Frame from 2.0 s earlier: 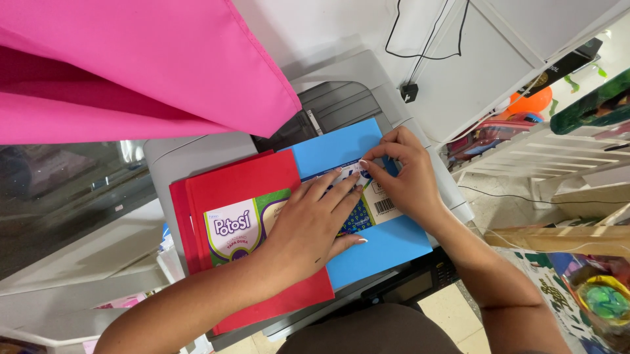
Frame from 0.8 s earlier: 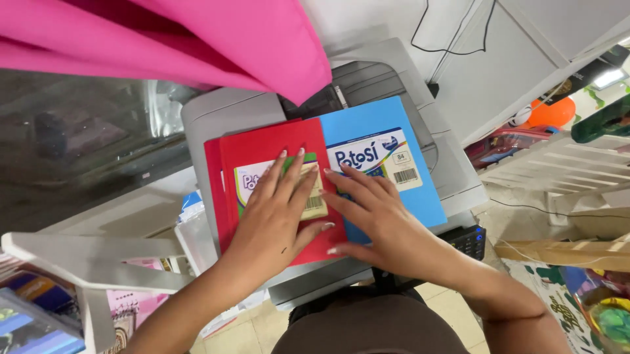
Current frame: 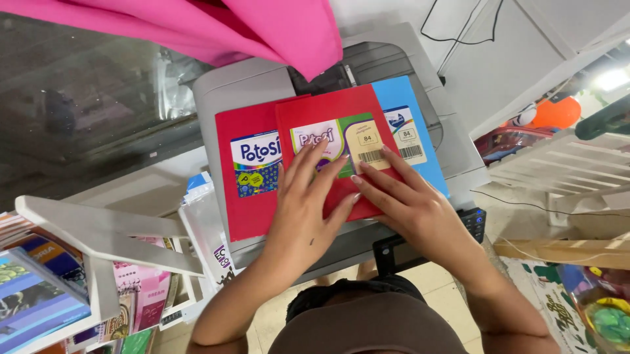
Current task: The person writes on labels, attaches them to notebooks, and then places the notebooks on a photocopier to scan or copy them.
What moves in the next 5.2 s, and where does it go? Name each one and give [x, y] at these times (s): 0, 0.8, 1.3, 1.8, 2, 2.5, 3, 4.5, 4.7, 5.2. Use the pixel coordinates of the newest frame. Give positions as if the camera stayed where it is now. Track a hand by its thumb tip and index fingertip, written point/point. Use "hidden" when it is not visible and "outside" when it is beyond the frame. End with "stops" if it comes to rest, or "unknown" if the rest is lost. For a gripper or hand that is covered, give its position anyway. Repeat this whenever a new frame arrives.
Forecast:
red notebook with green Potosí label: [340, 155] [377, 144] [396, 137] [396, 137] [396, 137] [396, 137] hidden hidden hidden hidden
left hand: [353, 193]/[345, 159] [382, 199]/[368, 163] [331, 219]/[312, 181] [302, 230]/[294, 201] [281, 244]/[264, 214] outside outside outside outside outside
right hand: [369, 215]/[356, 180] [370, 216]/[373, 164] [326, 239]/[320, 194] [297, 231]/[293, 203] [275, 250]/[266, 215] outside/[129, 347] outside outside outside outside

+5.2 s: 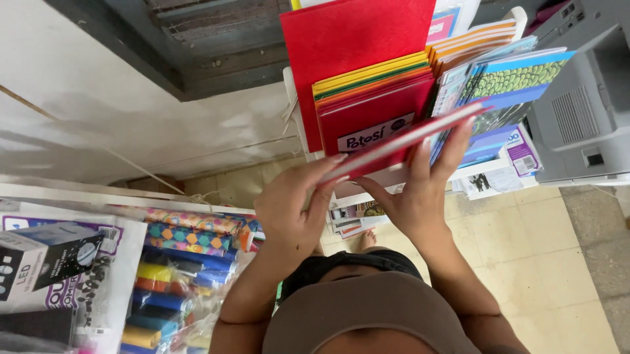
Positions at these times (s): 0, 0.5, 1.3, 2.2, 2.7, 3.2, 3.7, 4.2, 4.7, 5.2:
red notebook with green Potosí label: [399, 143] [382, 160] [384, 213] outside outside outside outside outside outside outside
left hand: [333, 177]/[336, 158] [315, 181]/[301, 155] [374, 209]/[375, 171] outside outside outside outside outside outside outside
right hand: [355, 170]/[424, 143] [370, 178]/[465, 146] [381, 227]/[411, 183] outside outside outside outside outside outside outside

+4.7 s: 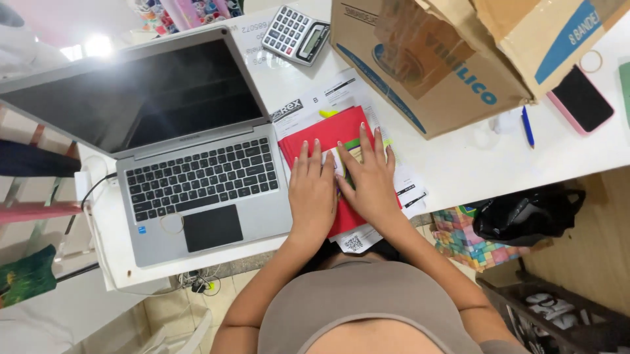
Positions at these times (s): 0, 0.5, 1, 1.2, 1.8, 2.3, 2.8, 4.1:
blue and white pen: [527, 126] [527, 126] [527, 126] [521, 104] [582, 133] [568, 139] [576, 147] [560, 119]
white strip of labels: [495, 128] [495, 128] [495, 128] [504, 105] [507, 116] [490, 120] [488, 120] [495, 132]
left hand: [332, 176]/[330, 154] [469, 165]/[472, 158] [531, 126]/[516, 127] [536, 127]/[510, 123] [537, 143]/[525, 143] [505, 115]/[492, 108] [509, 151]/[512, 129] [516, 157]/[516, 140]
right hand: [338, 177]/[338, 147] [467, 173]/[470, 142] [523, 134]/[542, 114] [522, 135]/[530, 134] [530, 125]/[535, 114] [529, 138]/[527, 132] [541, 143]/[537, 138] [509, 131]/[507, 136]

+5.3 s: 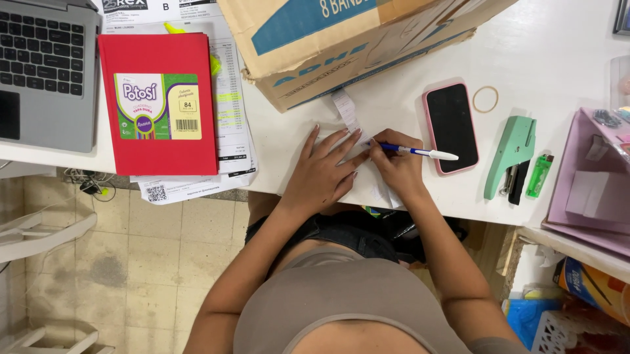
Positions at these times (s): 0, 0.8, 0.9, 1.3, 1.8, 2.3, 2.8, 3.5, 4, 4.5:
blue and white pen: [413, 150] [416, 149] [414, 149] [429, 151] [381, 116] [387, 136] stops
white strip of labels: [358, 138] [359, 136] [359, 136] [365, 137] [375, 152] [378, 169] [377, 172] [365, 110] [365, 110] hidden
small white label sticker: hidden hidden hidden hidden hidden hidden [389, 143] [307, 145] [125, 105] [129, 83]
left hand: [356, 172]/[369, 154] [356, 171]/[368, 154] [356, 172]/[367, 156] [355, 172]/[365, 154] [353, 153]/[371, 144] [378, 137]/[366, 116] [384, 138]/[379, 112] [293, 150]/[303, 135] [91, 112]/[93, 95] [89, 92]/[91, 71]
right hand: [373, 141]/[370, 147] [375, 139]/[371, 146] [377, 139]/[373, 145] [384, 136]/[381, 142] [387, 142]/[398, 142] [381, 147]/[388, 135] [393, 144]/[398, 137] [314, 148]/[315, 142] [141, 100]/[144, 71] [134, 83]/[145, 60]

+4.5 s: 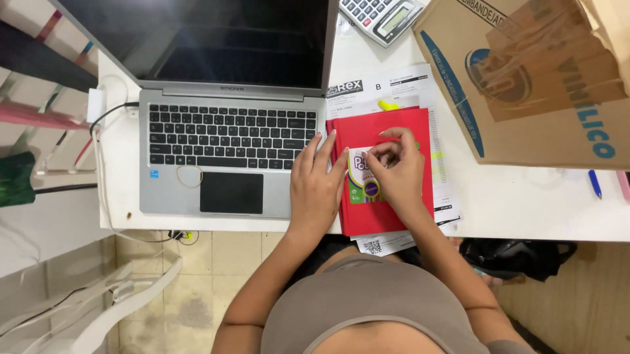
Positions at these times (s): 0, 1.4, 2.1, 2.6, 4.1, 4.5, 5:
red notebook with green Potosí label: [382, 172] [382, 172] [382, 172] [382, 172] [361, 205] outside outside
left hand: [342, 169]/[346, 152] [349, 162]/[353, 152] [352, 169]/[359, 160] [350, 166]/[354, 151] [334, 233]/[335, 212] outside outside
right hand: [366, 155]/[381, 136] [364, 157]/[379, 143] [365, 155]/[384, 143] [369, 157]/[383, 147] [355, 229]/[356, 196] outside outside

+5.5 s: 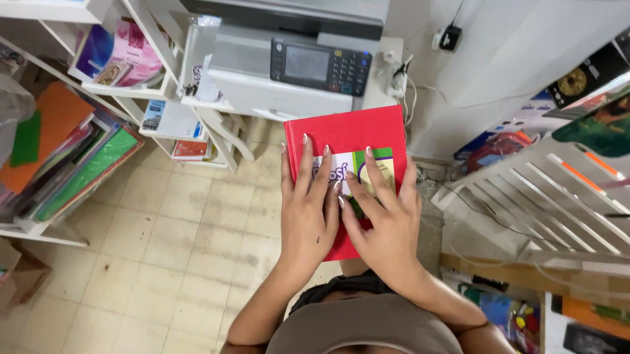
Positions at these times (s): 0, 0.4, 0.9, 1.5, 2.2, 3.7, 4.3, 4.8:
red notebook with green Potosí label: [349, 182] outside outside outside outside hidden hidden hidden
left hand: [335, 186]/[329, 151] outside outside outside outside outside outside outside
right hand: [345, 200]/[345, 179] [297, 20]/outside outside outside outside outside outside outside

